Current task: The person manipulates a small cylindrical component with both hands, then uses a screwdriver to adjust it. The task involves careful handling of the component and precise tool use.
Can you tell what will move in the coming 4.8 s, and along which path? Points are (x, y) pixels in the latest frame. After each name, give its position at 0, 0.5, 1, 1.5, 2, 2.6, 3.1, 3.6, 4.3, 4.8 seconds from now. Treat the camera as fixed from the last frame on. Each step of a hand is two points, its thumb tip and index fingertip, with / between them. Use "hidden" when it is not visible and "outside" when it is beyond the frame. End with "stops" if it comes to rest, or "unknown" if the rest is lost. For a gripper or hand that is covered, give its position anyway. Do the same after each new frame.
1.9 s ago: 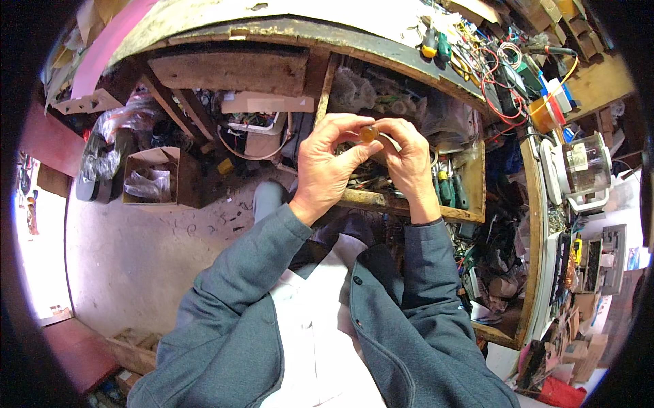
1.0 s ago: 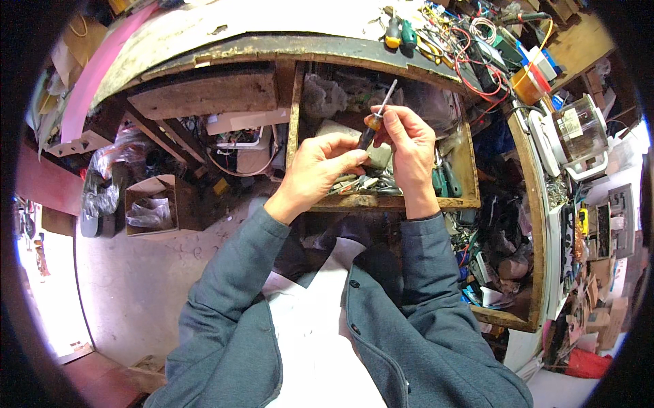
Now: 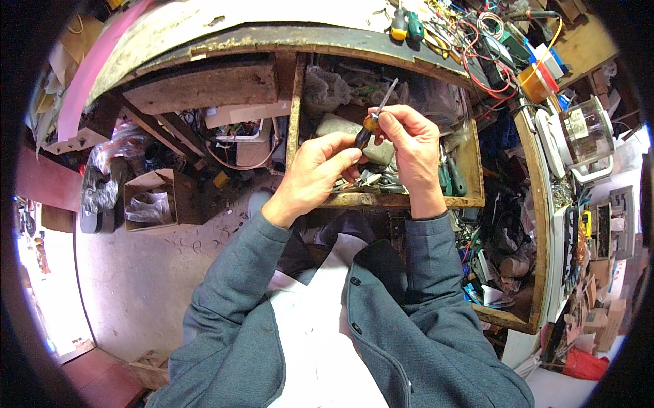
yellow and black screwdriver handle: (366, 133) (367, 129) (374, 132) (348, 143) (340, 153) (345, 159) (333, 134) (363, 151) (337, 140) (342, 140)
metal screwdriver shaft: (387, 96) (394, 99) (410, 99) (387, 118) (374, 130) (405, 119) (381, 131) hidden hidden (376, 138)
left hand: (359, 153)/(366, 150) (357, 149)/(360, 140) (362, 154)/(362, 136) (364, 149)/(359, 130) (359, 154)/(360, 140) (358, 154)/(351, 147) (344, 132)/(330, 124) (378, 159)/(370, 140) (342, 150)/(332, 137) (345, 149)/(337, 138)
right hand: (383, 115)/(371, 111) (387, 116)/(379, 107) (402, 110)/(392, 102) (380, 123)/(379, 121) (366, 135)/(366, 134) (424, 106)/(415, 110) (353, 153)/(376, 140) (355, 153)/(374, 134) (348, 156)/(342, 138) (348, 158)/(346, 140)

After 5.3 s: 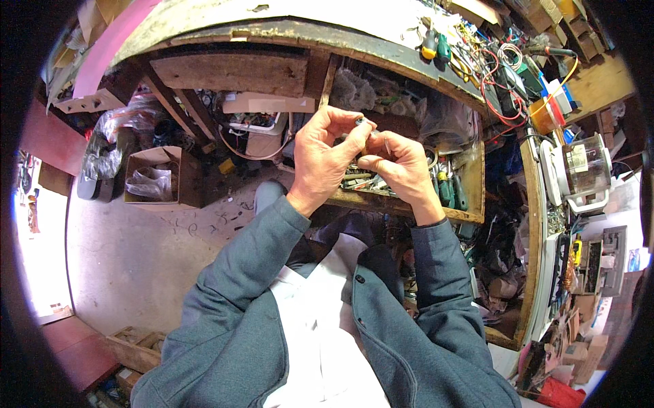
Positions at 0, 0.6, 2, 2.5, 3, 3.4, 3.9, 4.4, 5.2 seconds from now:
yellow and black screwdriver handle: (359, 123) (379, 144) (376, 151) (377, 151) (384, 146) (374, 143) (378, 151) (376, 155) (251, 268)
metal screwdriver shaft: hidden hidden (412, 144) (413, 141) (410, 139) (409, 147) (412, 151) (359, 197) (285, 258)
left hand: (365, 126)/(359, 120) (380, 154)/(380, 134) (375, 137)/(389, 147) (374, 138)/(391, 146) (374, 142)/(389, 140) (371, 147)/(385, 134) (370, 150)/(388, 140) (370, 145)/(390, 149) (245, 265)/(263, 272)
right hand: (360, 161)/(360, 146) (375, 142)/(378, 125) (382, 147)/(382, 135) (383, 148)/(387, 137) (383, 150)/(385, 137) (377, 159)/(383, 146) (377, 158)/(383, 146) (378, 156)/(385, 145) (257, 274)/(258, 264)

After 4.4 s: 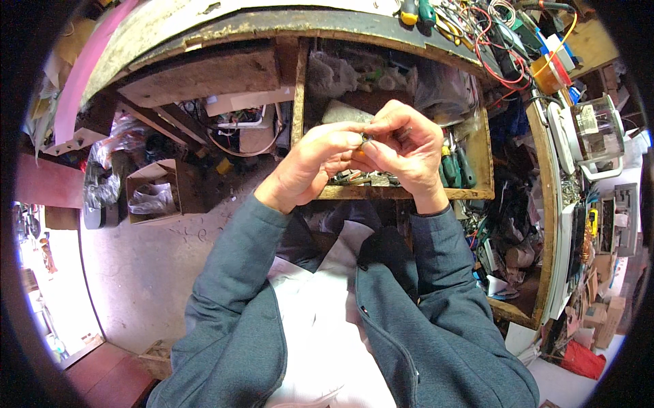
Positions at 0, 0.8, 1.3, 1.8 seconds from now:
yellow and black screwdriver handle: (363, 144) (254, 279) (259, 285) (260, 283)
metal screwdriver shaft: (350, 194) (286, 264) (280, 269) (282, 270)
left hand: (353, 136)/(379, 134) (247, 278)/(268, 279) (247, 286)/(280, 277) (251, 285)/(272, 277)
right hand: (365, 144)/(371, 132) (261, 284)/(260, 274) (260, 289)/(264, 282) (263, 290)/(266, 281)

